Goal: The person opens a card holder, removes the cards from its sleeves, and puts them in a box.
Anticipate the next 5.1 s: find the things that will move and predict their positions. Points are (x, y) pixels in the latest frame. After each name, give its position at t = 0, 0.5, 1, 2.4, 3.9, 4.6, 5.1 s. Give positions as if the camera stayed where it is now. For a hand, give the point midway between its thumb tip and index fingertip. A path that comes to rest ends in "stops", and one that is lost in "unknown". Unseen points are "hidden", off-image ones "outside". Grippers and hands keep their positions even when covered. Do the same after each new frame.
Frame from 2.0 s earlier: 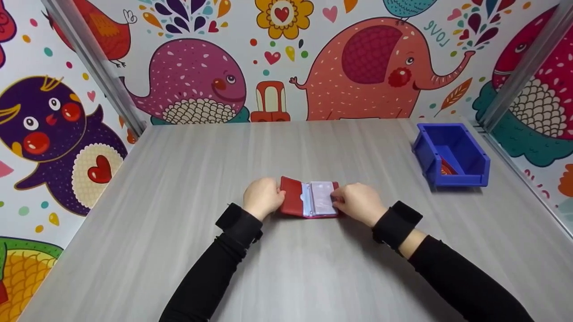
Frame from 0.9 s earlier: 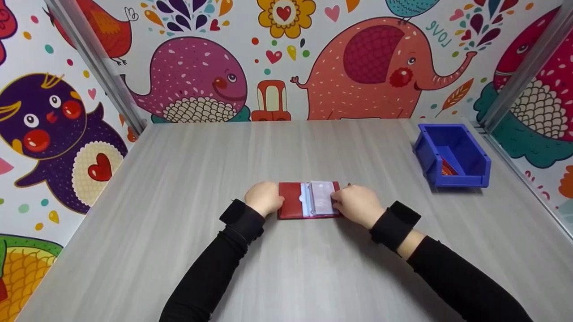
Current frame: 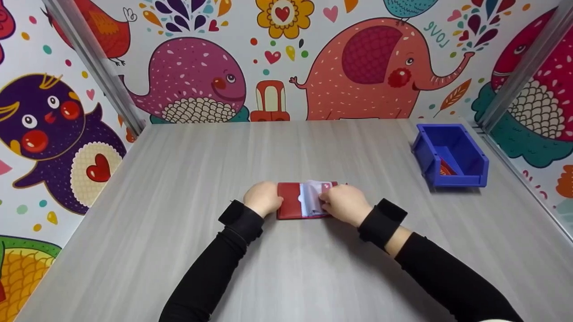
left hand: (278, 202) (278, 201) (284, 192) (314, 205) (285, 211) stops

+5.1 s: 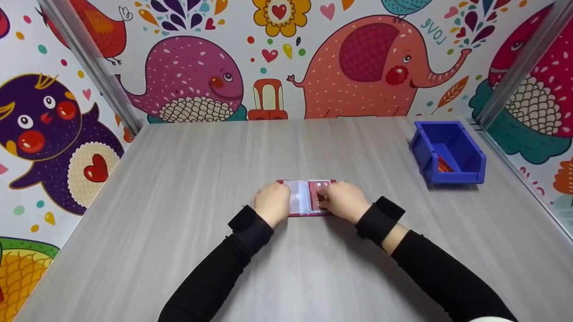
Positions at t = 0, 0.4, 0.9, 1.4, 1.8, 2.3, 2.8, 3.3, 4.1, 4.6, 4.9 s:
red card holder with clear sleeves: (306, 198) (306, 198) (307, 198) (306, 198) (306, 198) (308, 198) (307, 199) (308, 199) (308, 201) (310, 212) (316, 203)
left hand: (283, 205) (283, 206) (283, 206) (282, 206) (286, 203) (301, 198) (303, 200) (303, 201) (307, 200) (303, 200) (295, 199)
right hand: (320, 206) (326, 196) (332, 199) stops

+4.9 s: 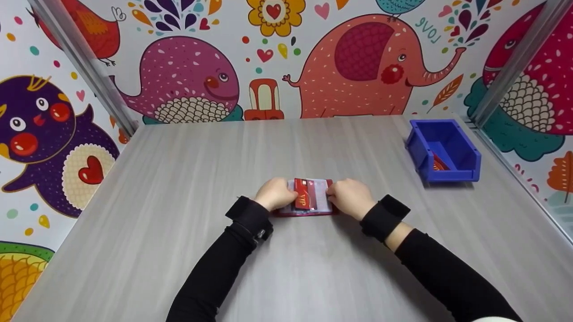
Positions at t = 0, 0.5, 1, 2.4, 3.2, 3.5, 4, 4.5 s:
red VIP card: (305, 194) (297, 193) (297, 189) (313, 186) (327, 178) (340, 173) (374, 163) (415, 151)
left hand: (292, 199) (281, 198) (282, 197) (300, 195) (289, 200) (287, 205) (279, 206) (278, 205)
right hand: (329, 202) (330, 203) (328, 201) (325, 196) (338, 185) (351, 181) (384, 171) (425, 160)

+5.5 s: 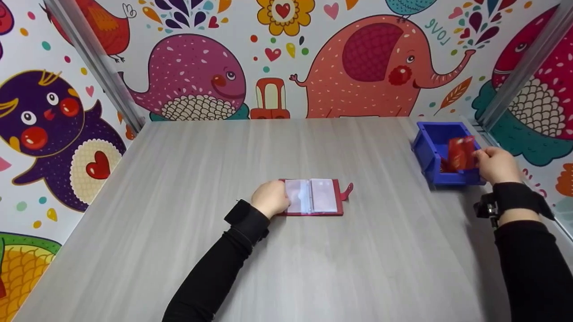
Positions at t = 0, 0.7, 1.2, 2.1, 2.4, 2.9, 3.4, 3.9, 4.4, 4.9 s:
red VIP card: (461, 153) (446, 161) stops
right hand: (476, 157) (442, 149) (401, 157) (341, 198) (334, 201) (333, 201) (334, 203) (335, 204) (330, 205) (327, 205)

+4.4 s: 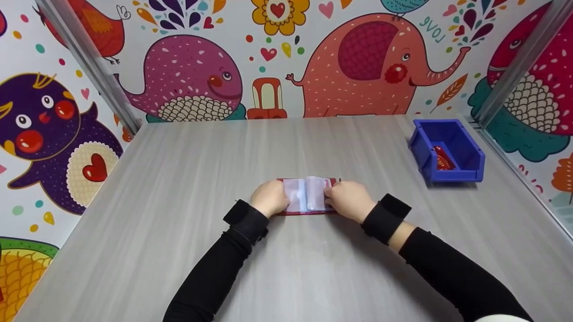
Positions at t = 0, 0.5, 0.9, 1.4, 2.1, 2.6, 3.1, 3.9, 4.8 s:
red card holder with clear sleeves: (307, 196) (307, 197) (307, 196) (307, 196) (312, 196) (307, 181) (307, 181) (308, 180) (307, 196)
left hand: (281, 204) (281, 203) (282, 203) (291, 201) (308, 202) (314, 207) (313, 207) (313, 201) (292, 206)

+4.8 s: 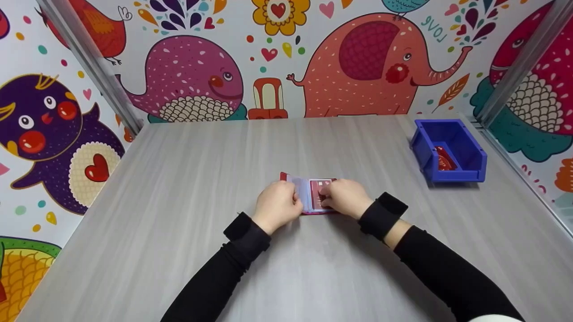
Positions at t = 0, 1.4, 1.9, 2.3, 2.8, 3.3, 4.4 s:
left hand: (292, 206) (282, 212) stops
right hand: (326, 207) (326, 207) (325, 207) (326, 207) (326, 207) (323, 200) (332, 193)

